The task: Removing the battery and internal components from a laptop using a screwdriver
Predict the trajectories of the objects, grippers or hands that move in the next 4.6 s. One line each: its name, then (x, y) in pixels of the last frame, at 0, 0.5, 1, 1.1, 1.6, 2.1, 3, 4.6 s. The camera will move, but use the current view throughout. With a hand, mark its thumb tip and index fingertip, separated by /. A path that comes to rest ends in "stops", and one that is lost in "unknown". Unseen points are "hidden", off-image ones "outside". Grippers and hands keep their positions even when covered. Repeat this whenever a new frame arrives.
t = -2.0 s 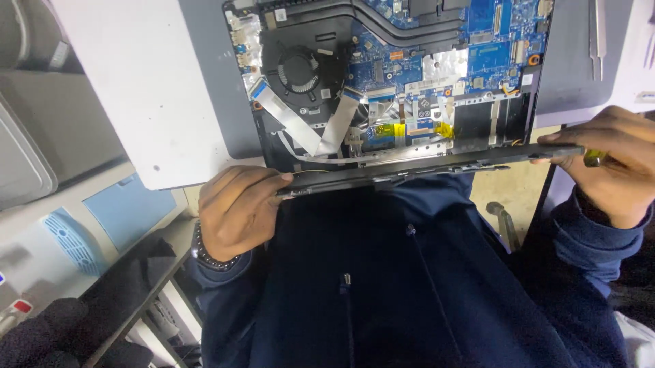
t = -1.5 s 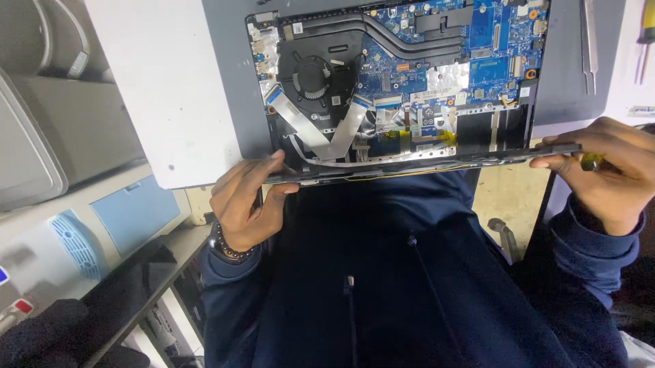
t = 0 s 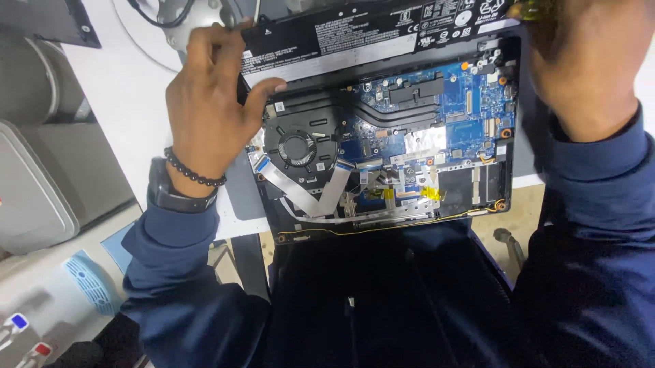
black laptop battery: (377, 35) (360, 39) (337, 67) (337, 67) (337, 67) (337, 67) hidden hidden
translucent yellow screwdriver: (537, 10) (572, 46) (620, 95) (631, 107) (580, 179) (546, 191) (574, 177) hidden
left hand: (288, 74)/(243, 26) (277, 87)/(206, 25) (307, 214)/(280, 176) (285, 201)/(247, 171) (256, 250)/(253, 254) (276, 234)/(286, 253) (245, 218)/(253, 230) (272, 240)/(258, 238)
right hand: (530, 4)/outside (540, 29)/(568, 12) unknown

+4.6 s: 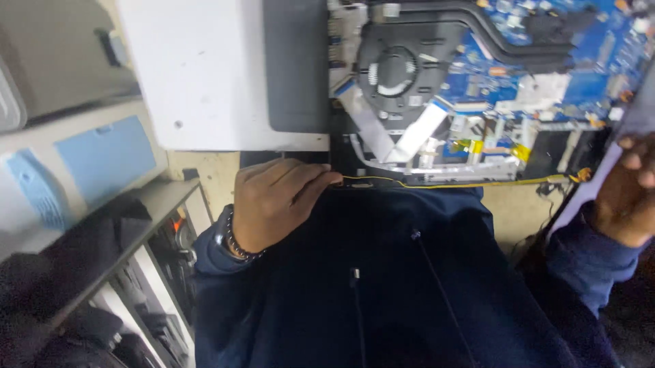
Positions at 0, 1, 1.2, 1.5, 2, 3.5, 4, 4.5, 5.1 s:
opened laptop: (476, 87) (499, 88) stops
left hand: (342, 174)/(325, 169) (450, 108)/(421, 111) (457, 113)/(432, 109) (458, 108)/(455, 91) (455, 98)/(458, 88) (423, 153)/(455, 123) (473, 126)/(467, 125) (458, 92)/(457, 101) (477, 106)/(458, 98)
right hand: outside/(641, 188) outside/(652, 71) outside/(652, 74) outside/(641, 111) outside/(644, 97) outside outside stops

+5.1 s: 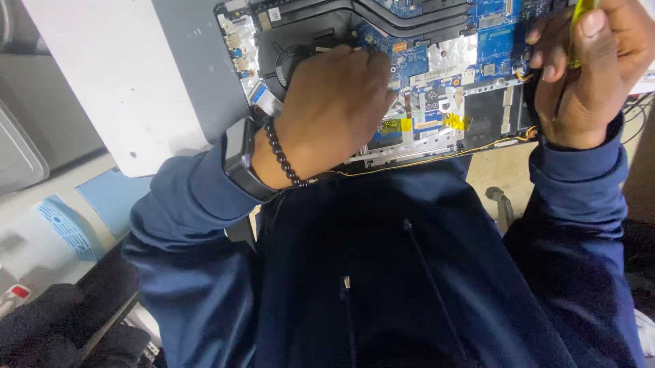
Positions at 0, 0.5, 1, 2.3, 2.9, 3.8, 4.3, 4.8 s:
left hand: (393, 94)/(373, 90) (362, 82)/(360, 103) (350, 81)/(368, 102) (388, 100)/(381, 88) (382, 92)/(382, 78) (401, 114)/(416, 98) (408, 94)/(400, 101) (419, 85)/(400, 102)
right hand: (591, 17)/(564, 5) (586, 8)/outside (589, 10)/outside (594, 13)/(559, 5) (591, 14)/(557, 10) (592, 18)/outside (588, 17)/(557, 29) (583, 20)/(559, 8)

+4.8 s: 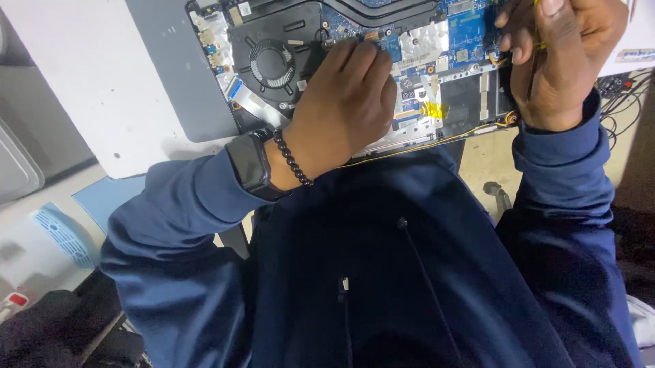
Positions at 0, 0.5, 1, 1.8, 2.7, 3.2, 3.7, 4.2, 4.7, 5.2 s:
translucent yellow screwdriver: (538, 41) (535, 33) (538, 42) (540, 27) (536, 32) (538, 25) (535, 32) (533, 30) (534, 23) (535, 29)
left hand: (389, 72)/(373, 91) (382, 72)/(370, 95) (389, 128)/(387, 121) (380, 109)/(387, 91) (395, 104)/(383, 108) (393, 82)/(390, 79) (401, 79)/(404, 75) (384, 74)/(375, 94) (378, 69)/(378, 98) (378, 68)/(383, 79)

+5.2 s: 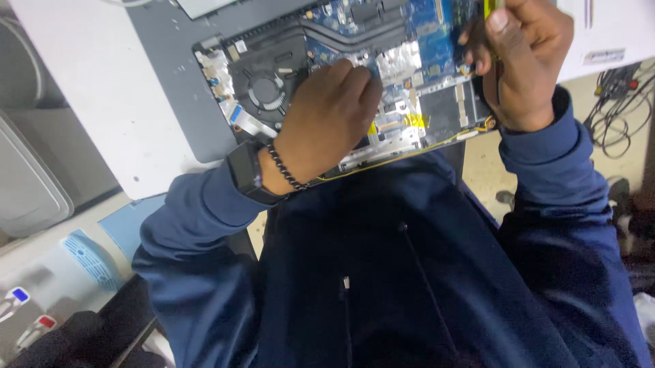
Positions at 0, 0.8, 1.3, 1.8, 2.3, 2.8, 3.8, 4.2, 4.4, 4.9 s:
left hand: (359, 87)/(365, 96) (380, 111)/(379, 104) (385, 106)/(371, 115) (390, 102)/(370, 116) (393, 93)/(378, 108) (389, 87)/(392, 94) (386, 78)/(391, 80) (398, 103)/(383, 117) (409, 101)/(383, 121) (409, 93)/(372, 111)
right hand: (499, 17)/(471, 12) (501, 22)/outside (496, 20)/(476, 16) (499, 13)/(480, 33) (498, 19)/(478, 47) (493, 20)/(480, 5) (495, 19)/(477, 43) (496, 20)/(473, 17) (493, 17)/outside (491, 12)/outside

